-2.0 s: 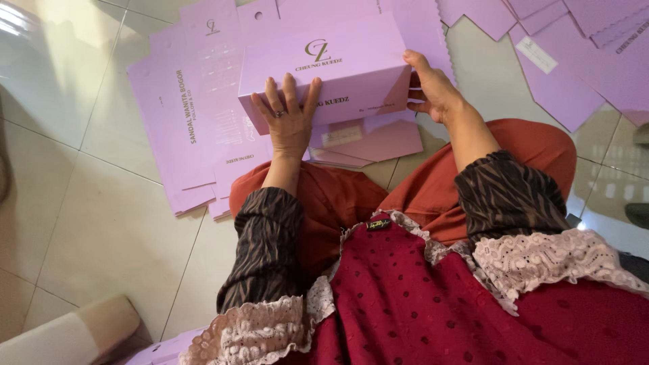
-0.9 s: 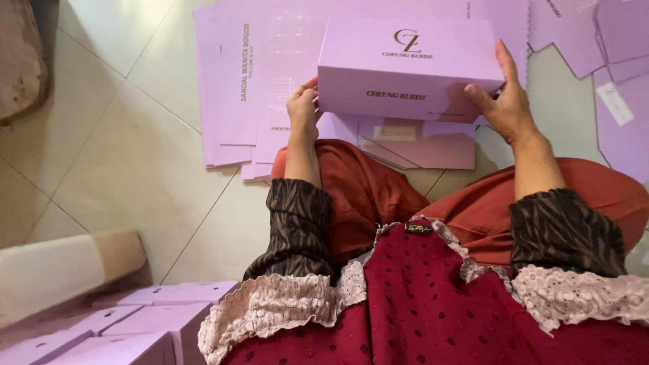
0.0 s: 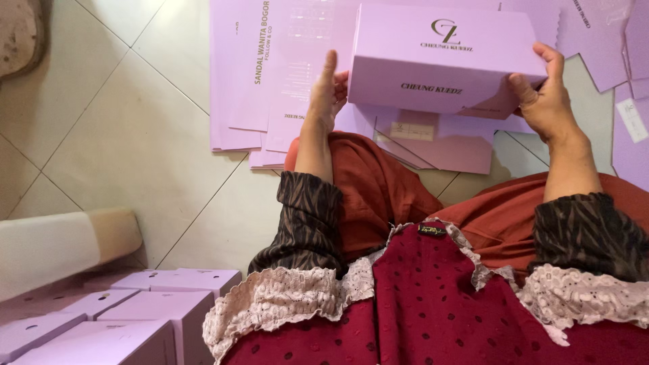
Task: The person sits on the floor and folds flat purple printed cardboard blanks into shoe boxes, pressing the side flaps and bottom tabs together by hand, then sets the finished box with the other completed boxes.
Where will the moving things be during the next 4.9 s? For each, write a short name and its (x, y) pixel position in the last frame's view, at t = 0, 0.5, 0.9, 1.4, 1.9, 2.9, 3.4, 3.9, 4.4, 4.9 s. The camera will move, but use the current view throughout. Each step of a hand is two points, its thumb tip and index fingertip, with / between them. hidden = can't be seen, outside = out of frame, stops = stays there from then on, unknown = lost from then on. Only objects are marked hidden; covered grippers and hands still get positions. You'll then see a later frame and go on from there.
purple shoe box: (444, 61) (440, 62) (439, 57) (427, 35) (349, 77) (369, 109) (367, 109) (341, 99) (347, 99) (349, 91)
left hand: (329, 59)/(355, 78) (359, 73)/(364, 81) (362, 88)/(362, 82) (351, 71)/(333, 65) (330, 123)/(356, 100) (313, 145)/(354, 123) (315, 150)/(348, 128) (318, 167)/(338, 140) (307, 132)/(337, 111) (308, 129)/(340, 105)
right hand: (513, 82)/(535, 47) (497, 97)/(528, 62) (484, 104)/(520, 64) (491, 76)/(512, 61) (457, 142)/(466, 107) (420, 201)/(432, 199) (474, 166)/(495, 149) (475, 180)/(491, 149) (481, 167)/(483, 137) (436, 184)/(446, 156)

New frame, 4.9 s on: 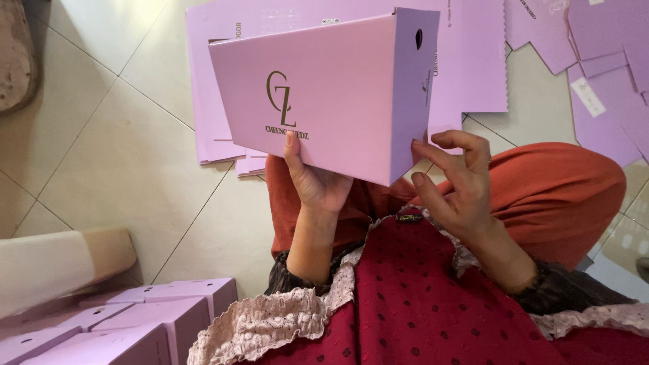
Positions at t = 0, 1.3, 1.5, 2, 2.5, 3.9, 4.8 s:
purple shoe box: (324, 96) (296, 101) (304, 104) (319, 103) (295, 72) (161, 221) (176, 243)
left hand: (290, 136)/(319, 111) (308, 154)/(319, 126) (318, 157)/(329, 130) (330, 156)/(341, 132) (356, 120)/(334, 107) (151, 230)/(162, 222) (168, 264)/(175, 245)
right hand: (416, 175)/(420, 147) (408, 170)/(420, 137) (410, 173)/(425, 138) (414, 164)/(438, 129) (436, 151)/(444, 125) (472, 129)/(483, 97) (416, 163)/(402, 118)

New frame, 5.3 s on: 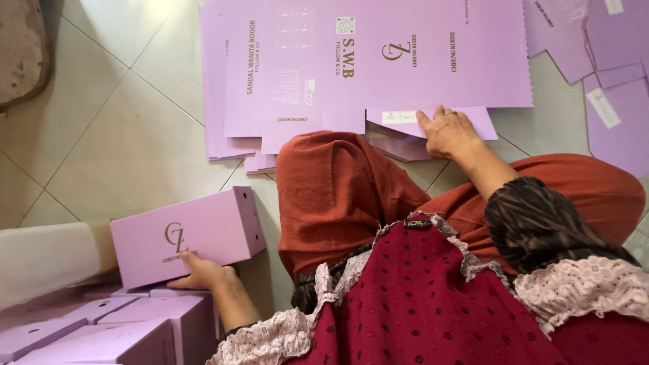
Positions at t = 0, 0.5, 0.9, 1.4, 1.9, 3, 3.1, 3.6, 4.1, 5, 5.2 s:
purple cardboard box blank: (373, 56) (371, 56) (370, 62) (370, 62) (369, 64) (375, 63) (381, 59) (383, 51) outside (337, 46) (354, 61)
left hand: (184, 253)/(168, 275) (274, 194)/(268, 173) unknown
right hand: (435, 135)/(420, 108) (426, 159)/(414, 124) (433, 162)/(413, 126) (419, 169)/(406, 125) (418, 166)/(401, 129) (422, 158)/(418, 123) (426, 150)/(422, 113) (424, 119)/(420, 109) (524, 71)/(538, 41) (501, 93)/(541, 67) (482, 125)/(527, 79)

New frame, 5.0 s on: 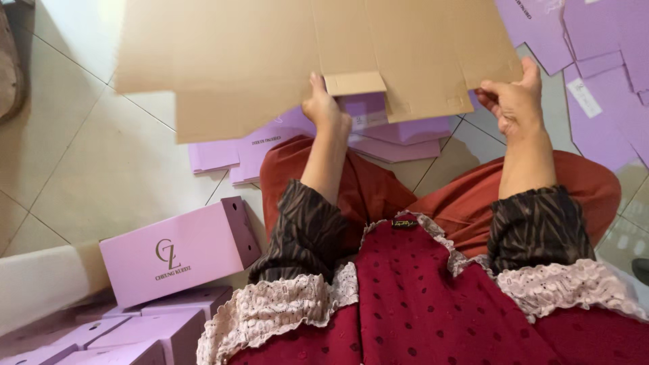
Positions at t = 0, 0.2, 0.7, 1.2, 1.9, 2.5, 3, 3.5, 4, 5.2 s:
purple cardboard box blank: (319, 46) (338, 60) (328, 59) (369, 51) (365, 60) (358, 60) (363, 64) (399, 67) (395, 55) (385, 48)
left hand: (311, 73)/(322, 73) (326, 105)/(335, 109) (319, 109)/(330, 114) (341, 129)/(341, 127) (327, 92)/(321, 78) (318, 103)/(301, 84) (320, 103)/(299, 86) (330, 76)/(294, 44) (376, 156)/(391, 112) (357, 119)/(374, 113)
right hand: (486, 84)/(525, 56) (469, 117)/(511, 69) (417, 131)/(397, 108) (386, 110)/(411, 98) (445, 39)/(469, 16) (457, 68)/(477, 58) (408, 103)/(408, 89) (506, 80)/(546, 52) (431, 157)/(409, 106) (441, 126)/(423, 109)

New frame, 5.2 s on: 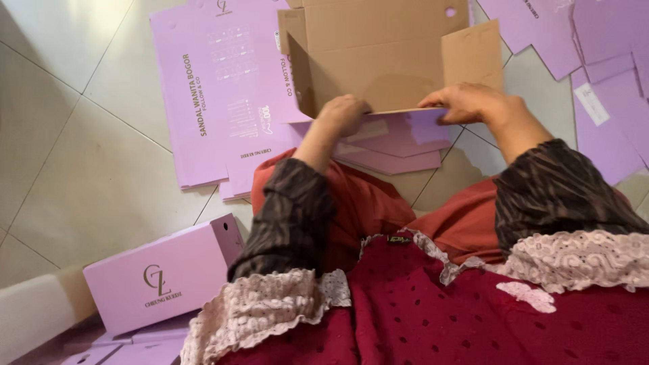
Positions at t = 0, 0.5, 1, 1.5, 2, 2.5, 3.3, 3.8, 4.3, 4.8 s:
purple cardboard box blank: (380, 43) (333, 46) (328, 46) (328, 43) (329, 45) (327, 45) (339, 46) (361, 51) (389, 48) (400, 49)
left hand: (352, 117)/(370, 110) (390, 121)/(380, 115) (391, 120)/(380, 113) (391, 114)/(379, 116) (389, 110)/(381, 109) (370, 101)/(372, 101) (388, 117)/(389, 116) (381, 114)/(389, 100) (297, 105)/(290, 85) (332, 97)/(314, 85)
right hand: (438, 124)/(420, 105) (413, 123)/(401, 116) (404, 128)/(397, 114) (434, 95)/(431, 64) (422, 115)/(409, 103) (419, 114)/(403, 97) (403, 101)/(400, 91) (422, 109)/(414, 101) (456, 118)/(468, 71) (400, 112)/(391, 105)

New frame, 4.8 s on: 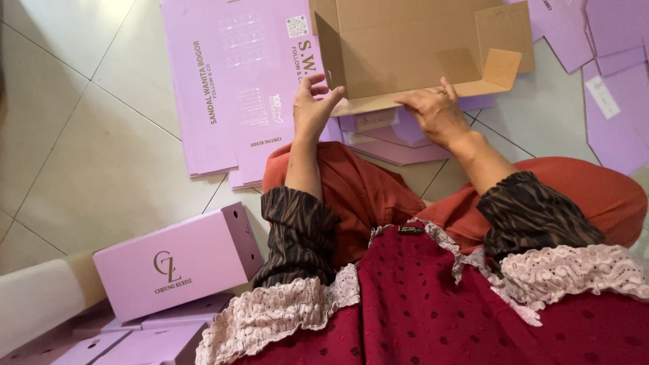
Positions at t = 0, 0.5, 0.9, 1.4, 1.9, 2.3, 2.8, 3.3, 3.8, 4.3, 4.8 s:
purple cardboard box blank: (408, 43) (417, 36) (412, 37) (404, 40) (402, 42) (401, 47) (398, 47) (394, 44) (400, 52) (400, 68) (399, 74)
left hand: (339, 91)/(320, 78) (317, 90)/(309, 76) (321, 96)/(315, 81) (344, 96)/(342, 79) (360, 110)/(363, 104) (289, 93)/(268, 74) (315, 88)/(309, 76) (374, 101)/(363, 76) (342, 77)/(338, 78) (311, 62)/(294, 55) (324, 67)/(327, 50)
right hand: (406, 106)/(397, 99) (433, 77)/(424, 79) (427, 86)/(418, 87) (407, 102)/(399, 102) (401, 104)/(394, 100) (522, 55)/(547, 35) (508, 64)/(513, 56) (428, 92)/(439, 82) (460, 70)/(467, 81) (489, 44)/(488, 49) (476, 37)/(481, 28)

